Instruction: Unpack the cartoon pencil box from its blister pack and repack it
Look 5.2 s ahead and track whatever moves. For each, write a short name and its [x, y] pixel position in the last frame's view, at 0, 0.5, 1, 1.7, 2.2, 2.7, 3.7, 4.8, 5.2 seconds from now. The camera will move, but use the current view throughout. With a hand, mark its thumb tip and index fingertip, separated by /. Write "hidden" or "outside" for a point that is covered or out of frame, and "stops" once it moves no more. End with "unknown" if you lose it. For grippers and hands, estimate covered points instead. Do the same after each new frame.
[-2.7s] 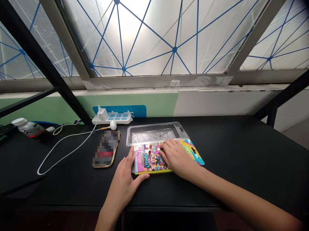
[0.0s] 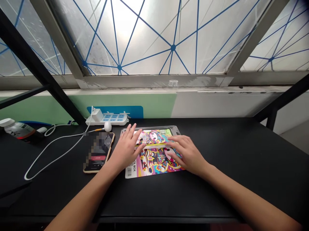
cartoon pencil box: [151, 139] [145, 131] [145, 134] [143, 145] [143, 145] [147, 150] [150, 151] [162, 143] [158, 141]
clear plastic blister shell: [151, 130] [149, 131] [149, 137] [148, 147] [149, 145] [154, 150] [148, 153] [160, 143] [158, 141]
printed cardboard backing card: [155, 162] [169, 167] [172, 178] [195, 151] [206, 150] [198, 157] [192, 153] [164, 136] [160, 153]
left hand: [144, 143]/[141, 131] [148, 138]/[145, 126] [146, 139]/[145, 130] [149, 148]/[146, 143] [150, 148]/[152, 138] [158, 153]/[159, 142] [136, 127]/[142, 129] [151, 141]/[148, 141] [158, 152]/[152, 150]
right hand: [168, 154]/[164, 146] [164, 174]/[159, 162] [164, 156]/[170, 156] [185, 136]/[190, 142] [187, 138]/[189, 140] [179, 141]/[181, 143] [171, 147]/[172, 137] [178, 142]/[186, 142] [173, 153]/[173, 152]

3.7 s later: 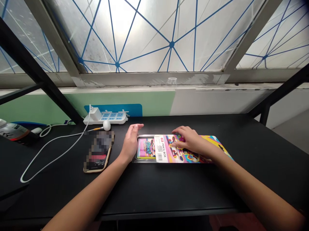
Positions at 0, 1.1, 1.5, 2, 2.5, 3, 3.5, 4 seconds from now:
cartoon pencil box: [151, 148] [163, 140] [158, 139] [159, 139] [163, 138] [161, 141] hidden hidden
clear plastic blister shell: [151, 150] [164, 141] [159, 140] [161, 140] [163, 138] [161, 141] hidden hidden
printed cardboard backing card: [192, 149] [165, 133] [160, 150] [162, 151] [162, 128] [159, 136] [155, 142] [157, 143]
left hand: [136, 125]/[142, 127] [152, 138]/[148, 139] [159, 150]/[153, 147] [153, 145]/[149, 131] [156, 147]/[152, 128] [154, 144]/[151, 139] [154, 153]/[151, 151] [157, 156]/[152, 133]
right hand: [171, 144]/[172, 134] [178, 139]/[186, 138] [173, 150]/[173, 149] [171, 145]/[170, 140] [177, 136]/[179, 124] [176, 143]/[177, 137] [174, 153]/[168, 144] [167, 165]/[158, 142]

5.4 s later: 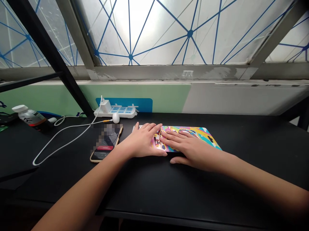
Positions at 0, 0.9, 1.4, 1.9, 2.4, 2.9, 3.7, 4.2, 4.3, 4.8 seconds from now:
cartoon pencil box: hidden [155, 135] [155, 131] [165, 130] [166, 129] [168, 130] [166, 130] [171, 130] [173, 146] [178, 166]
clear plastic blister shell: hidden [156, 135] [157, 131] [167, 132] [170, 129] [172, 131] [168, 132] [172, 137] stops
printed cardboard backing card: [182, 139] [205, 137] [238, 144] [184, 164] [182, 159] [182, 159] [183, 167] stops
left hand: [166, 154]/[163, 127] [169, 151]/[166, 130] [158, 135]/[160, 127] [162, 133]/[161, 130] [161, 140]/[159, 126] [162, 140]/[161, 128] [159, 134]/[158, 122] [153, 138]/[154, 127] [153, 152]/[155, 141] [154, 182]/[147, 149]
right hand: [172, 162]/[160, 140] [174, 145]/[167, 131] [214, 140]/[194, 128] [152, 183]/[144, 163] [155, 175]/[144, 160] [154, 172]/[147, 165] [178, 135]/[178, 124] [193, 136]/[190, 128] [201, 149]/[195, 141] [203, 187]/[200, 162]

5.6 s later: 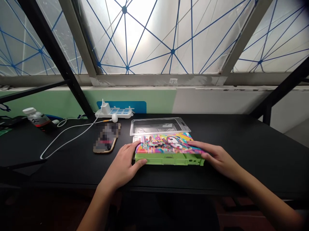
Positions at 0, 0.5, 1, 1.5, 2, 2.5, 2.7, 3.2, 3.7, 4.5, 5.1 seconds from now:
cartoon pencil box: [169, 153] [167, 148] [164, 147] [160, 147] [161, 147] [162, 149] [164, 149] [163, 148] [163, 130] [159, 124] [155, 125]
left hand: [145, 159]/[140, 140] [144, 155]/[144, 148] [142, 155]/[136, 136] [143, 159]/[136, 134] [141, 155]/[136, 134] [141, 154]/[136, 138] [142, 155]/[135, 138] [134, 149]/[132, 136] [148, 135]/[140, 115] [146, 130]/[149, 124] [149, 133]/[147, 127]
right hand: [199, 153]/[189, 144] [189, 143]/[187, 137] [179, 143]/[183, 140] [162, 141]/[164, 142] [163, 138]/[165, 138] [188, 181]/[182, 156] [191, 171]/[188, 142] [193, 155]/[191, 139] [187, 136]/[184, 124] [179, 136]/[175, 128] [171, 166]/[163, 147]

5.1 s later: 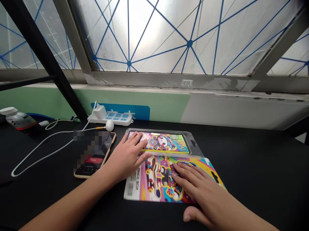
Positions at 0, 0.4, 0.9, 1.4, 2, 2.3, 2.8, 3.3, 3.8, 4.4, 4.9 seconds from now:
cartoon pencil box: [158, 142] [155, 141] [153, 146] [154, 154] [157, 156] [158, 156] [165, 164] [165, 163] hidden hidden hidden
clear plastic blister shell: [162, 142] [158, 142] [156, 147] [155, 154] [158, 156] [159, 156] [165, 162] [167, 163] hidden hidden hidden
printed cardboard backing card: [174, 180] [177, 190] [191, 199] [218, 172] [241, 174] [251, 173] [222, 175] [221, 174] [175, 164] [175, 165] [175, 154]
left hand: [150, 154]/[148, 142] [149, 153]/[148, 138] [148, 153]/[148, 149] [149, 158]/[148, 152] [148, 159]/[150, 149] [149, 160]/[152, 148] [166, 172]/[167, 156] [137, 140]/[144, 132] [121, 134]/[136, 128] [137, 142]/[129, 131] [133, 131]/[137, 135]
right hand: [182, 219]/[169, 179] [182, 180]/[180, 166] [191, 165]/[203, 168] [199, 152]/[200, 154] [211, 153]/[212, 155] [214, 151]/[216, 153] [196, 152]/[199, 155] [203, 162]/[197, 148] [144, 154]/[147, 143] [191, 155]/[192, 154] [200, 153]/[209, 150]

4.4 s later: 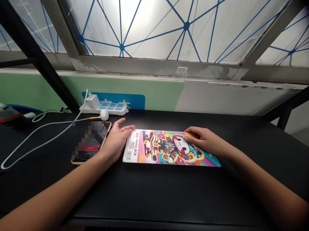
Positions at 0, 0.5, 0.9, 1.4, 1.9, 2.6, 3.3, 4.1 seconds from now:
cartoon pencil box: hidden hidden [160, 139] [162, 141] [167, 141] hidden hidden [148, 138]
clear plastic blister shell: hidden hidden [162, 141] [165, 143] [168, 140] hidden hidden [147, 136]
printed cardboard backing card: [170, 148] [170, 137] [162, 151] [165, 156] [168, 126] [161, 138] [172, 138] [193, 140]
left hand: [133, 129]/[125, 120] [129, 118]/[134, 122] [122, 116]/[129, 129] [143, 150]/[149, 132] [147, 143]/[147, 120] [145, 148]/[140, 141] [150, 150]/[143, 126] [155, 154]/[150, 131]
right hand: [184, 138]/[185, 138] [192, 135]/[200, 133] [191, 152]/[195, 152] [182, 149]/[183, 140] [186, 146]/[190, 129] [173, 150]/[166, 139] [179, 163]/[169, 144] [171, 148]/[159, 137]

